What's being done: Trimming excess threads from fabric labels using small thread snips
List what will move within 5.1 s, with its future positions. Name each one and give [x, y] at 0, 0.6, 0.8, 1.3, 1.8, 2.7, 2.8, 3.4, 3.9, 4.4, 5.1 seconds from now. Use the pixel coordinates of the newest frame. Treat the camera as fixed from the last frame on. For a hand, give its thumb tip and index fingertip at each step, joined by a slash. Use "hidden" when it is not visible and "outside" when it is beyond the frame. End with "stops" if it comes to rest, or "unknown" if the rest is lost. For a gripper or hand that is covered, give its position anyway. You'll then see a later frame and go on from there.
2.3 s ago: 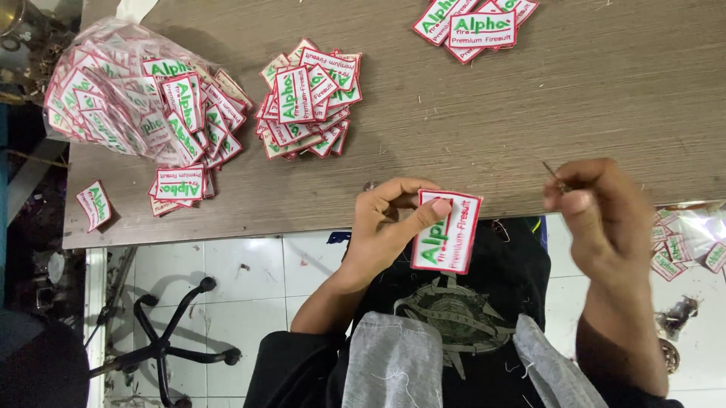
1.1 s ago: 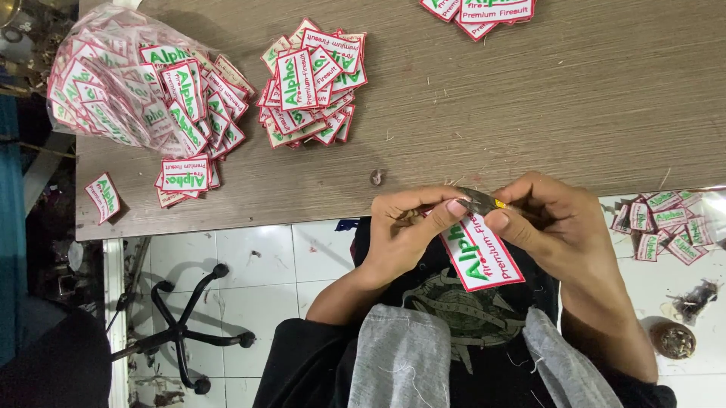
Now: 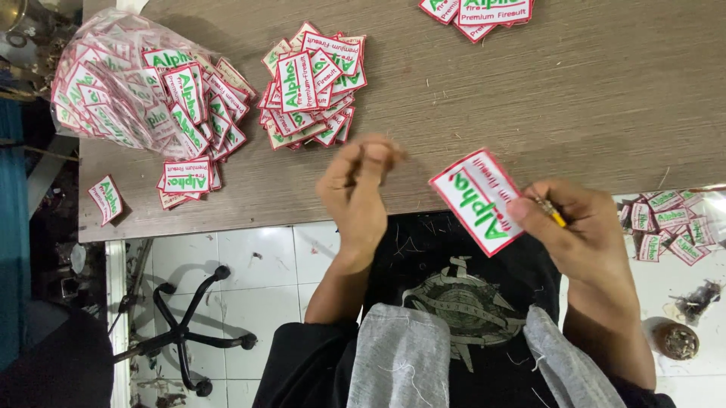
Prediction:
red-bordered Alpha fabric label: [481, 202] [470, 180] [457, 195] [462, 186] [467, 190] [463, 199] [464, 200] [461, 203] [466, 206] [468, 208] [467, 220]
yellow-handled thread snips: [549, 210] [525, 192] [513, 197] [489, 204] [494, 200] [489, 206] [489, 206] [484, 211] [485, 211] [493, 210] [533, 186]
left hand: [375, 144]/[394, 149] [449, 187]/[459, 200] [447, 181]/[452, 175] [437, 181]/[445, 170] [435, 181]/[447, 175] [442, 191]/[450, 202] [441, 192]/[448, 197] [439, 192]/[438, 215] [440, 197]/[449, 194] [438, 195]/[447, 192] [448, 191]/[456, 189]
right hand: [512, 204]/[524, 224] [492, 195]/[489, 218] [485, 198]/[484, 224] [466, 205]/[494, 191] [476, 200]/[503, 188] [476, 214]/[498, 206] [478, 213]/[499, 203] [470, 223]/[498, 205] [474, 221]/[501, 209] [481, 219]/[506, 208] [484, 193]/[513, 181]

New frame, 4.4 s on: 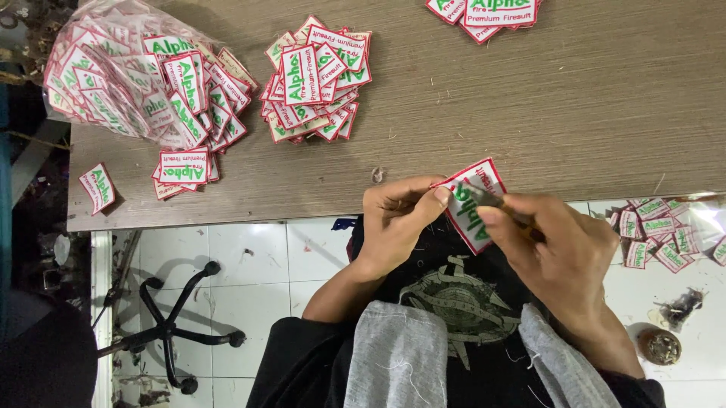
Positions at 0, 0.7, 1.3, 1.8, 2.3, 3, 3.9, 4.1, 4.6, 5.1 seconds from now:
red-bordered Alpha fabric label: [474, 204] [472, 216] [467, 190] [471, 195] [464, 197] [474, 182] [474, 198] [470, 205] [455, 212] [451, 218]
yellow-handled thread snips: [499, 206] [539, 183] [494, 200] [494, 199] [508, 213] [491, 189] [518, 174] [530, 198] [508, 202] [501, 198]
left hand: [445, 190]/[454, 187] [455, 186]/[462, 185] [446, 187]/[433, 137] [450, 188]/[437, 142] [438, 178]/[419, 137] [458, 192]/[442, 141] [447, 183]/[428, 136] [465, 197]/[450, 139] [445, 187]/[450, 191] [446, 190]/[452, 196]
right hand: [487, 215]/[512, 205] [490, 189]/[520, 178] [475, 201]/[504, 197] [474, 201]/[503, 198] [487, 221]/[520, 217] [488, 167]/[482, 172] [508, 185]/[521, 183] [491, 187]/[493, 202] [481, 208]/[522, 194] [487, 206]/[518, 201]

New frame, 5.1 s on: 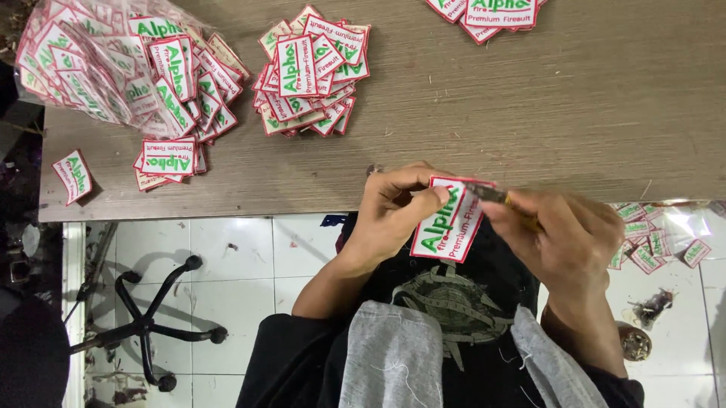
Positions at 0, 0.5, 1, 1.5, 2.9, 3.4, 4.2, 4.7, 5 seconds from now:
red-bordered Alpha fabric label: [451, 219] [453, 213] [460, 184] [461, 163] [440, 201] [450, 210] [468, 218] [470, 192] [479, 179]
yellow-handled thread snips: [501, 201] [554, 183] [565, 174] [559, 176] [496, 196] [487, 194] [519, 182] [535, 202] [547, 190]
left hand: [447, 191]/[453, 197] [443, 188]/[452, 192] [360, 128]/[362, 89] [431, 177]/[427, 159] [471, 199]/[453, 206] [474, 205]/[451, 225] [493, 214]/[468, 233] [412, 149]/[415, 146] [435, 180]/[428, 157]
right hand: [488, 208]/[517, 204] [504, 199]/[505, 168] [515, 155]/[510, 170] [505, 168]/[510, 180] [498, 191]/[500, 220] [492, 196]/[493, 221] [507, 188]/[497, 204] [507, 186]/[508, 207] [514, 173]/[512, 188]

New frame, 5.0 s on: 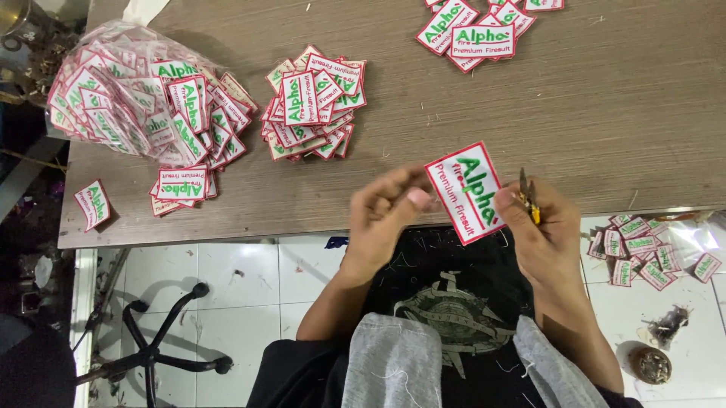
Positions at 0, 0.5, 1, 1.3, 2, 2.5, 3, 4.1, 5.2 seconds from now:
red-bordered Alpha fabric label: [467, 193] [461, 208] [462, 214] [463, 220] [497, 173] [429, 191] [449, 228] [458, 218] [454, 217]
yellow-handled thread snips: [530, 201] [510, 210] [514, 207] [526, 218] [591, 154] [500, 196] [496, 216] [485, 201] [501, 197]
left hand: [425, 194]/[418, 173] [441, 198]/[450, 186] [442, 206]/[454, 196] [449, 211]/[460, 197] [395, 180]/[402, 152] [414, 188]/[415, 176] [400, 191]/[452, 187] [448, 207]/[452, 199] [444, 207]/[444, 199]
right hand: [499, 186]/[498, 200] [484, 219]/[521, 199] [508, 213]/[513, 214] [497, 217]/[513, 231] [559, 153]/[546, 164] [481, 192]/[472, 219] [458, 210]/[463, 232] [494, 208]/[496, 236] [510, 203]/[525, 234]

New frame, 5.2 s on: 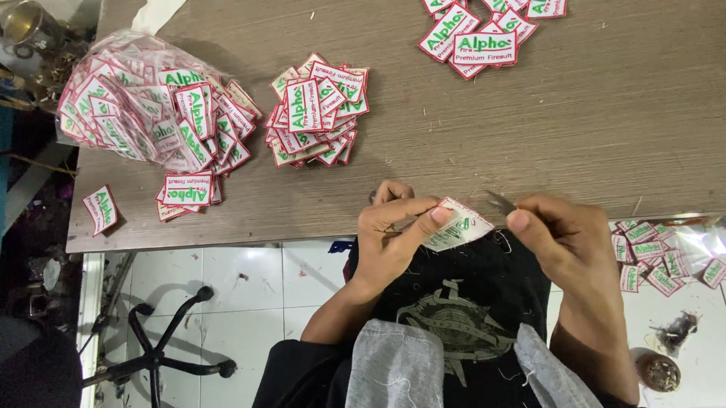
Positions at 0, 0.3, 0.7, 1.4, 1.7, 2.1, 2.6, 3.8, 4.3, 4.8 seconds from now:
red-bordered Alpha fabric label: [456, 224] [455, 223] [479, 229] [472, 186] [485, 177] [460, 172] [444, 169] [498, 133] outside outside
yellow-handled thread snips: [504, 204] [520, 210] [542, 218] [525, 228] [538, 222] [524, 221] [503, 229] [554, 159] [625, 41] outside
left hand: [446, 214]/[446, 206] [442, 211]/[443, 201] [472, 232]/[476, 219] [444, 223]/[440, 173] [442, 241]/[413, 162] [452, 216]/[455, 203] [445, 213]/[448, 201] [434, 234]/[448, 226] [419, 221]/[425, 209] [400, 206]/[401, 190]
right hand: [512, 210]/[528, 241] [512, 205]/[517, 242] [508, 204]/[513, 201] [489, 227]/[494, 217] [500, 216]/[509, 211] [516, 233]/[515, 208] [485, 230]/[510, 224] [530, 146]/[536, 173] [599, 25]/[586, 35] outside

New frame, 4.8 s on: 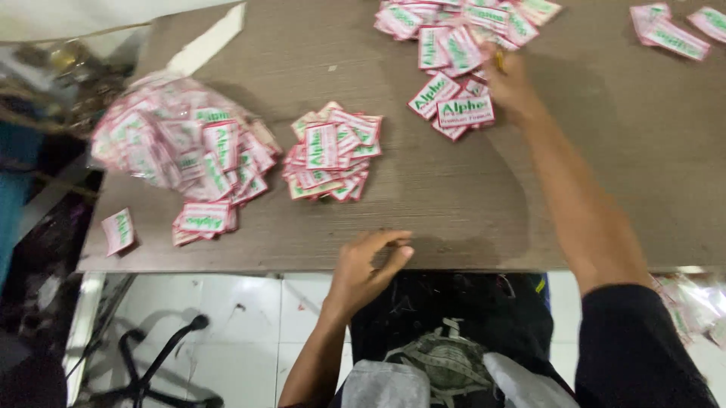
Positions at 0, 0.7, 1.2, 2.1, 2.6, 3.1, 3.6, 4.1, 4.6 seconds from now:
yellow-handled thread snips: [499, 61] [467, 134] [478, 137] [474, 142] [459, 137] [465, 145] [455, 156] [464, 143] [472, 138]
red-bordered Alpha fabric label: [321, 145] [321, 146] [412, 142] [443, 163] [439, 154] stops
left hand: [408, 251]/[410, 236] [334, 135]/[301, 157] [401, 121]/[400, 112] [432, 152]/[436, 145] [427, 143]/[431, 136] [424, 141]/[425, 131] [420, 140]/[424, 130] [420, 141]/[431, 138] [429, 144]/[429, 135]
right hand: [485, 50]/[473, 54] [480, 140]/[463, 121] [463, 140]/[456, 137] [452, 144]/[461, 147] [450, 140]/[471, 132] [450, 144]/[471, 140] [446, 163]/[464, 150] [446, 150]/[447, 151] [453, 140]/[459, 139]

